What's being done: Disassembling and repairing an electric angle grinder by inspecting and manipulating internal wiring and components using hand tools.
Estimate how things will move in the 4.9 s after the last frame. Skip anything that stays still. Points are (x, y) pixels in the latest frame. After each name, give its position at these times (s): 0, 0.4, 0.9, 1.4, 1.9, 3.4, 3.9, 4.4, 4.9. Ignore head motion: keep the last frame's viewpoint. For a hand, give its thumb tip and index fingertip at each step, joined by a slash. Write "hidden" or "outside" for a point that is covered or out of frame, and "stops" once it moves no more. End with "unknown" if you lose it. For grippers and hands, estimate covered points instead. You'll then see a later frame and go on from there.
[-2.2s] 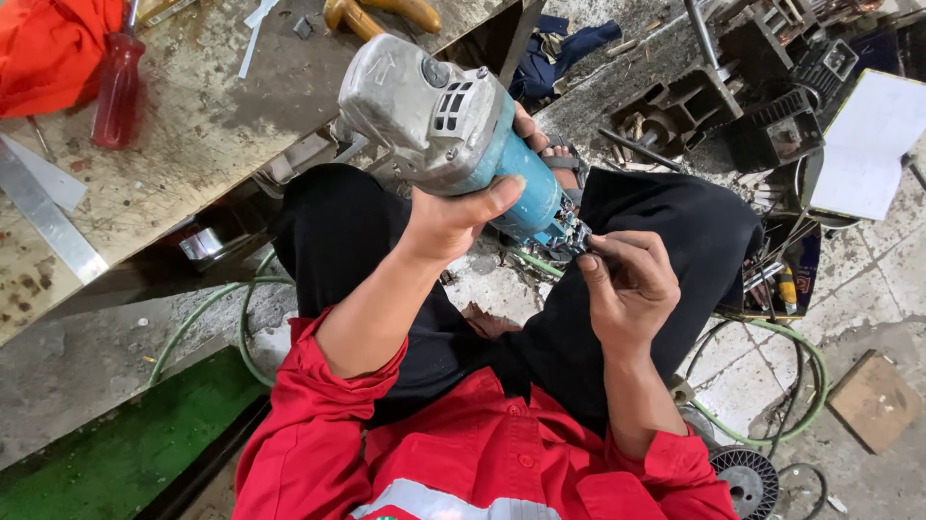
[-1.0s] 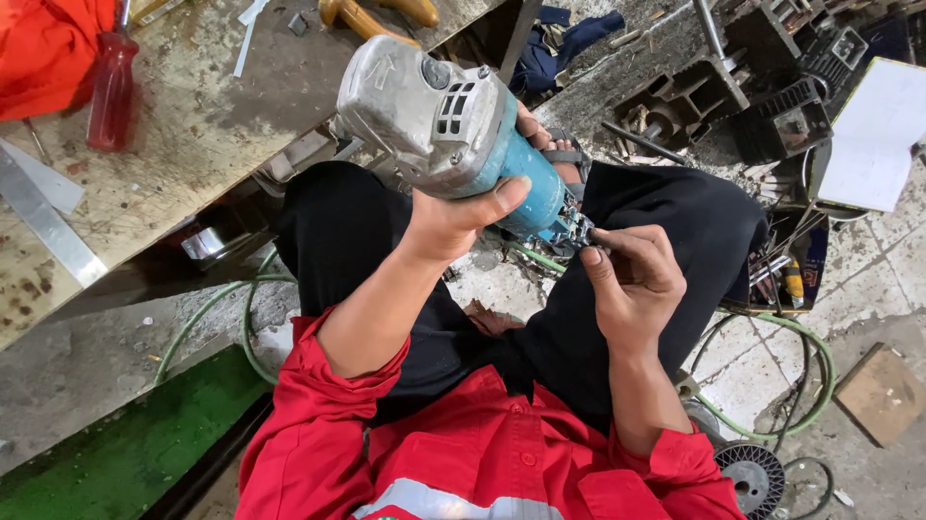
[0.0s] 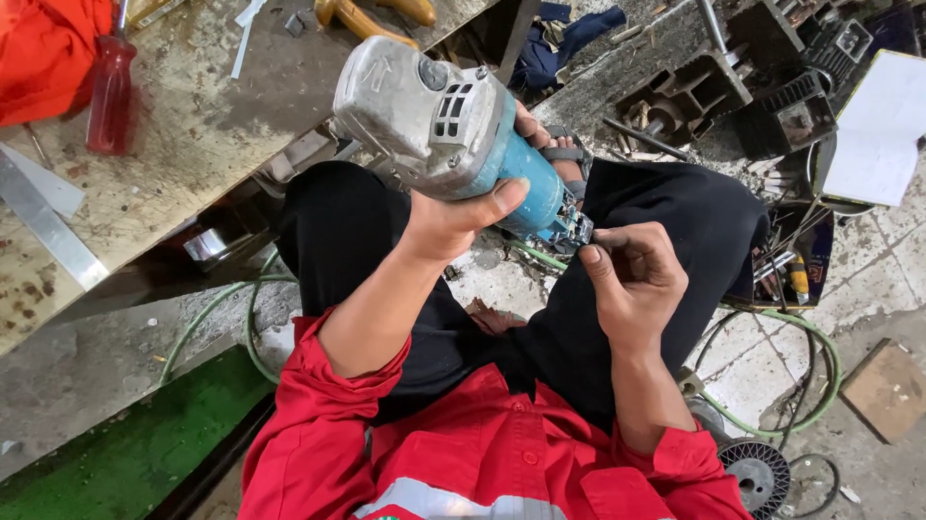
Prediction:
left hand: (522, 183)/(525, 127) (525, 182)/(526, 128) (526, 186)/(528, 130) (526, 186)/(525, 126) (526, 185)/(526, 131) (523, 186)/(524, 127) (523, 187)/(522, 122) (522, 188)/(521, 120) (501, 183)/(506, 114)
right hand: (586, 246)/(603, 238) (587, 246)/(602, 239) (587, 247)/(603, 241) (585, 247)/(602, 240) (585, 247)/(602, 239) (580, 252)/(595, 250) (583, 248)/(597, 246) (583, 249)/(596, 245) (579, 264)/(588, 247)

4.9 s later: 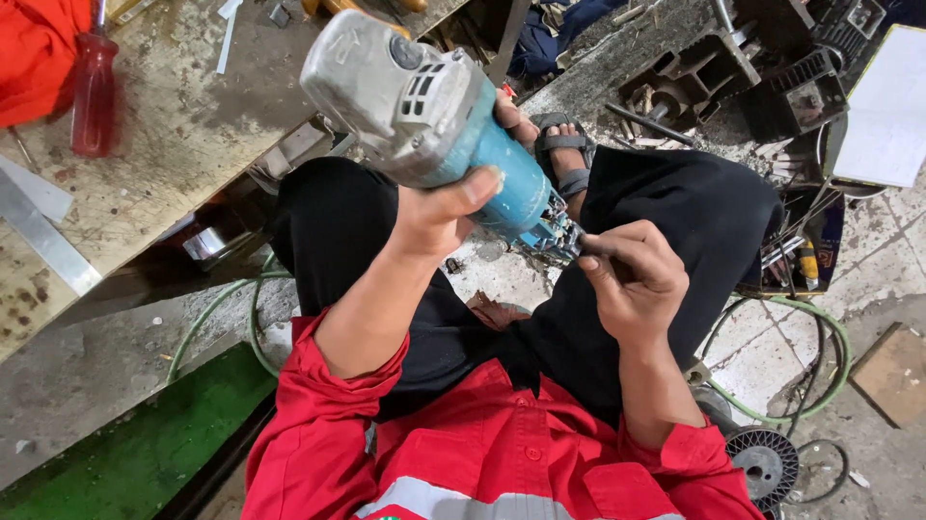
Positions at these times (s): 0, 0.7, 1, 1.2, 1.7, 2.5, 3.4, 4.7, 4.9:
teal and silver angle grinder: (441, 137) (437, 135) (443, 135) (441, 130) (446, 129) (433, 153) (439, 151) (552, 160) (568, 162)
left hand: (498, 176)/(502, 103) (474, 174)/(497, 108) (483, 173)/(501, 109) (484, 163)/(501, 95) (473, 162)/(489, 107) (464, 211)/(458, 90) (474, 227)/(474, 107) (577, 194)/(548, 117) (590, 206)/(560, 128)
right hand: (583, 256)/(591, 239) (583, 264)/(597, 246) (586, 257)/(593, 242) (578, 249)/(584, 244) (597, 273)/(602, 238) (589, 272)/(603, 253) (572, 266)/(589, 255) outside (782, 99)/(801, 138)

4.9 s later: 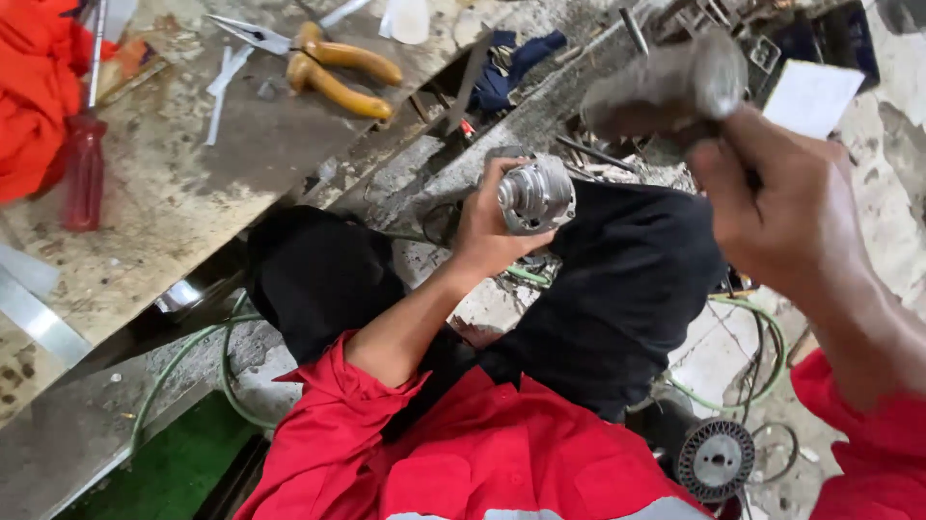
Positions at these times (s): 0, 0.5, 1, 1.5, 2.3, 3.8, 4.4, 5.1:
teal and silver angle grinder: (534, 198) (557, 215) (555, 214) (550, 206) (552, 230) (462, 163) (492, 140) (411, 148)
metal hammer: (673, 90) (682, 195) (769, 195) (736, 224) (660, 217) (634, 81) (549, 10) (549, 10)
left hand: (556, 235)/(525, 168) (576, 253)/(564, 190) (574, 249)/(562, 189) (572, 241)/(551, 180) (563, 252)/(556, 199) (521, 188)/(503, 140) (558, 185)/(522, 27) (459, 192)/(415, 38)
right hand: (703, 149)/(721, 179) (684, 239)/(678, 229) (744, 237)/(734, 252) (720, 260)/(712, 256) (632, 242)/(632, 214) (588, 101)/(586, 84) (555, 243)/(574, 219) (534, 245)/(554, 225)

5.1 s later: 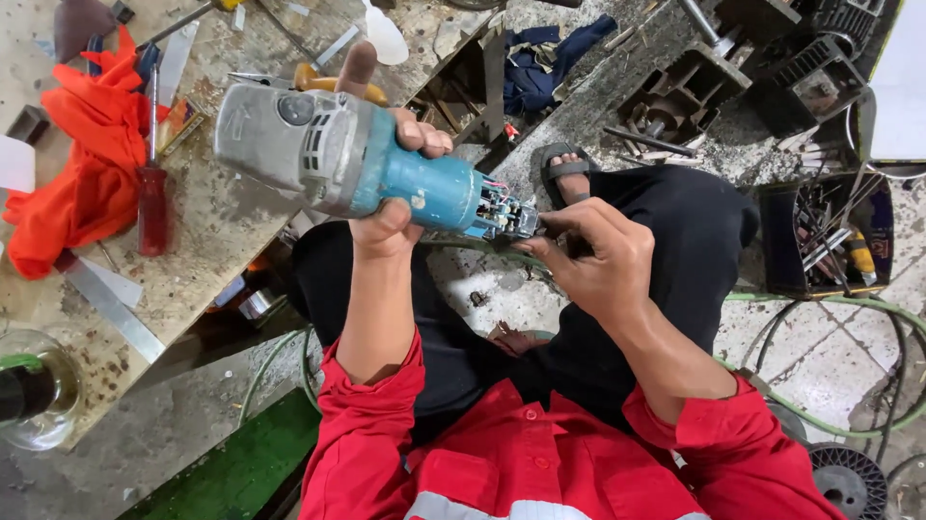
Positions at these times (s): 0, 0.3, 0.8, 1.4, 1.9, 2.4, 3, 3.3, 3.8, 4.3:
teal and silver angle grinder: (365, 162) (354, 168) (329, 179) (223, 230) (188, 240) (207, 214) (257, 189) (263, 186) (247, 179) (247, 171)
yellow-handled needle-nose pliers: (311, 79) (311, 79) (311, 79) (311, 79) (305, 105) (477, 206) (475, 232) (474, 232) (478, 230) (481, 215)
left hand: (409, 199)/(364, 60) (389, 205)/(351, 61) (362, 220)/(321, 75) (242, 273)/(217, 145) (222, 283)/(206, 203) (230, 253)/(241, 188) (265, 225)/(259, 112) (269, 223)/(265, 113) (272, 215)/(279, 155) (271, 207)/(271, 141)
right hand: (520, 245)/(544, 222) (519, 247)/(545, 224) (508, 258)/(531, 236) (463, 170)/(464, 150) (323, 123)/(334, 90) (485, 246)/(537, 214) (492, 280)/(542, 240) (492, 279)/(542, 244) (503, 272)/(555, 245) (506, 261)/(555, 228)

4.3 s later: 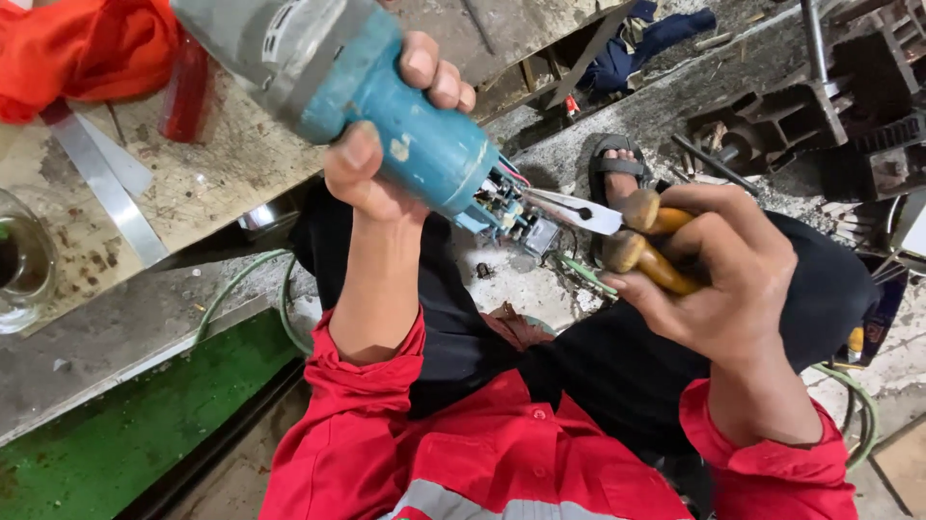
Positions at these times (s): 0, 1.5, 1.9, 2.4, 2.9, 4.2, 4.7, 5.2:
teal and silver angle grinder: (362, 87) (475, 140) (536, 134) (566, 128) (554, 130) (537, 132) stops
yellow-handled needle-nose pliers: (637, 234) (408, 89) stops
left hand: (380, 143)/(400, 56) (511, 185)/(542, 111) (583, 171)/(602, 92) (627, 166)/(626, 105) (617, 165)/(616, 103) (597, 167)/(587, 91) (596, 167)/(589, 93) (596, 168)/(594, 102)
right hand: (612, 281)/(676, 259) (583, 273)/(596, 272) (602, 299)/(627, 272) (603, 268)/(622, 263) (600, 271)/(620, 261) (586, 268)/(607, 259) stops

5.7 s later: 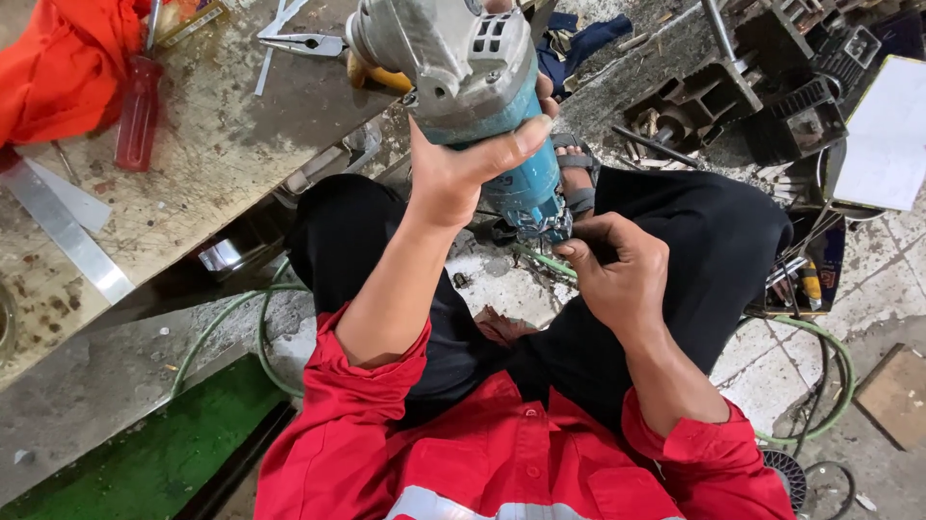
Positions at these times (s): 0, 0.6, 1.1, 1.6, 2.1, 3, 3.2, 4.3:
teal and silver angle grinder: (482, 105) (478, 106) (463, 105) (466, 105) (465, 105) (467, 111) stops
left hand: (540, 130)/(525, 65) (534, 130)/(523, 70) (507, 125)/(507, 57) (511, 126)/(520, 69) (512, 126)/(516, 67) (509, 138)/(524, 80) stops
right hand: (557, 243)/(574, 235) (559, 243)/(576, 233) (559, 257)/(577, 241) (557, 259)/(574, 244) (559, 262)/(574, 248) stops

